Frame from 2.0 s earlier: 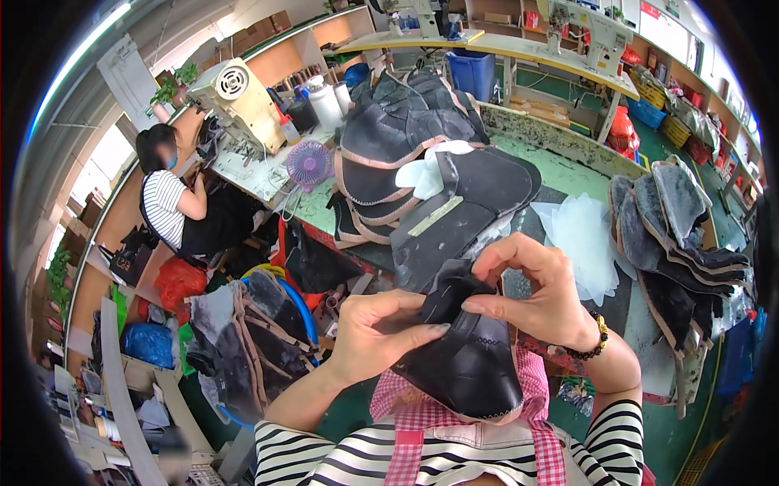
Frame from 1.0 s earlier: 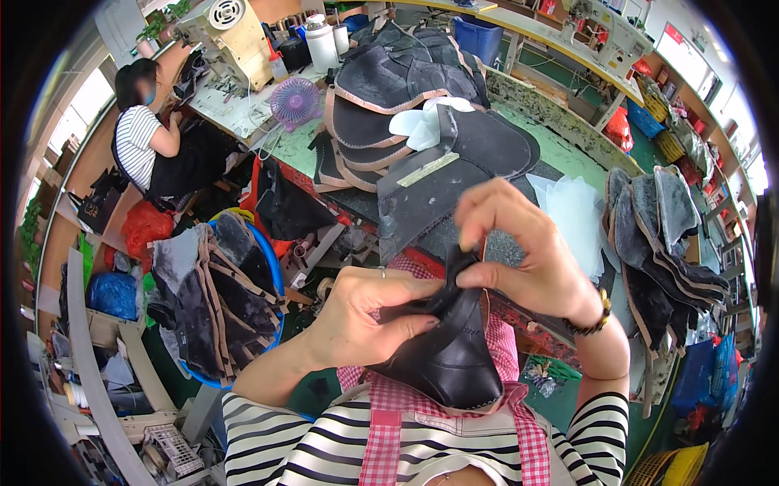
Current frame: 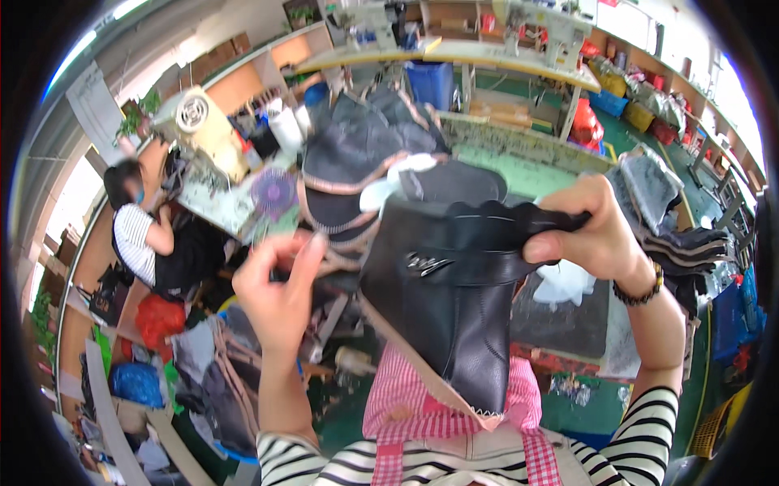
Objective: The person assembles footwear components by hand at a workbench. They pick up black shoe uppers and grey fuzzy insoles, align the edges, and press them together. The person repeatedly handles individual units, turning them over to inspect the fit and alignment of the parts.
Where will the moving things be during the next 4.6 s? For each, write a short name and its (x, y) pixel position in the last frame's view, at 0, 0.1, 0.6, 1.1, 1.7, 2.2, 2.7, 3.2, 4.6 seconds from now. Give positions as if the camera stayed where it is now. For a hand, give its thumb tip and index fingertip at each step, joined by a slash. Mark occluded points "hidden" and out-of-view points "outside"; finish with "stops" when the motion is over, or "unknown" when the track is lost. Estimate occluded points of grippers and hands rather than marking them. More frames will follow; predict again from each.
black shoe upper with grey fuzzy lining: (444, 292) (454, 272) (420, 158) (497, 286) (499, 308) (503, 309) (504, 312) (500, 320) (499, 251)
left hand: (351, 263)/(347, 253) (381, 279)/(386, 262) (475, 233)/(470, 206) (511, 327)/(493, 279) (473, 308)/(476, 280) (474, 296)/(468, 289) (482, 292)/(467, 288) (489, 303)/(485, 297) (476, 285)/(476, 276)
right hand: (516, 271)/(522, 251) (516, 269)/(519, 247) (511, 233)/(523, 219) (563, 303)/(563, 264) (524, 288)/(522, 274) (527, 283)/(534, 269) (510, 284)/(509, 268) (537, 303)/(514, 286) (549, 264)/(555, 265)

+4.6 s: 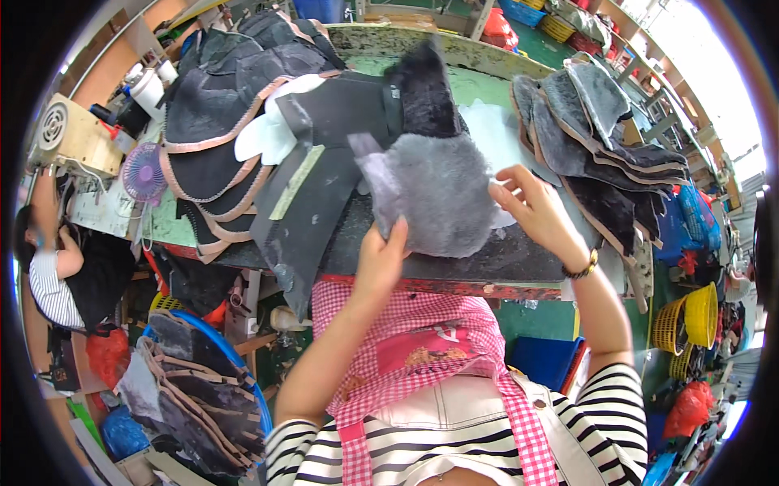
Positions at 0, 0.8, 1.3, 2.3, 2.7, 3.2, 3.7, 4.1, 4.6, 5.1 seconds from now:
black shoe upper with grey fuzzy lining: (426, 176) (437, 162) (430, 192) (430, 202) (428, 191) (433, 195) (432, 198) (423, 203) (424, 232) (447, 242)
left hand: (405, 222)/(401, 210) (387, 209)/(398, 188) (362, 235)/(372, 214) (368, 239)/(404, 226) (398, 281)/(425, 252) (401, 277)/(428, 249) (432, 266)/(450, 245) (393, 275)/(403, 265) (321, 247)/(337, 231) (400, 293)/(417, 263)
right hand: (495, 188)/(500, 187) (480, 202)/(456, 184) (434, 227)/(433, 225) (447, 243)/(452, 232) (460, 249)/(435, 217) (474, 212)/(498, 204) (484, 259)/(466, 234) (481, 174)/(466, 127) (500, 234)/(483, 211) (508, 252)/(481, 235)

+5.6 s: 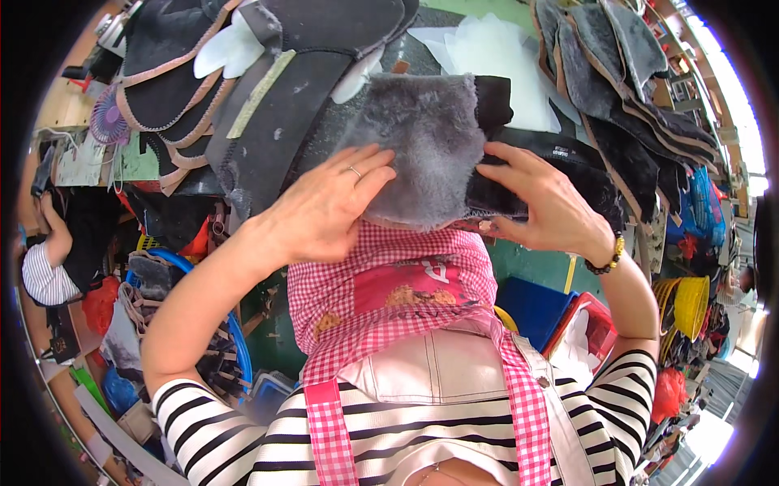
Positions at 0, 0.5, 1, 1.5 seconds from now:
black shoe upper with grey fuzzy lining: (432, 152) (424, 138) (424, 136) (423, 151)
left hand: (363, 208)/(391, 163) (397, 212)/(397, 147) (378, 159)/(407, 128) (373, 199)/(403, 155)
right hand: (502, 199)/(479, 154) (459, 186)/(424, 126) (464, 158)/(439, 118) (475, 179)/(457, 164)

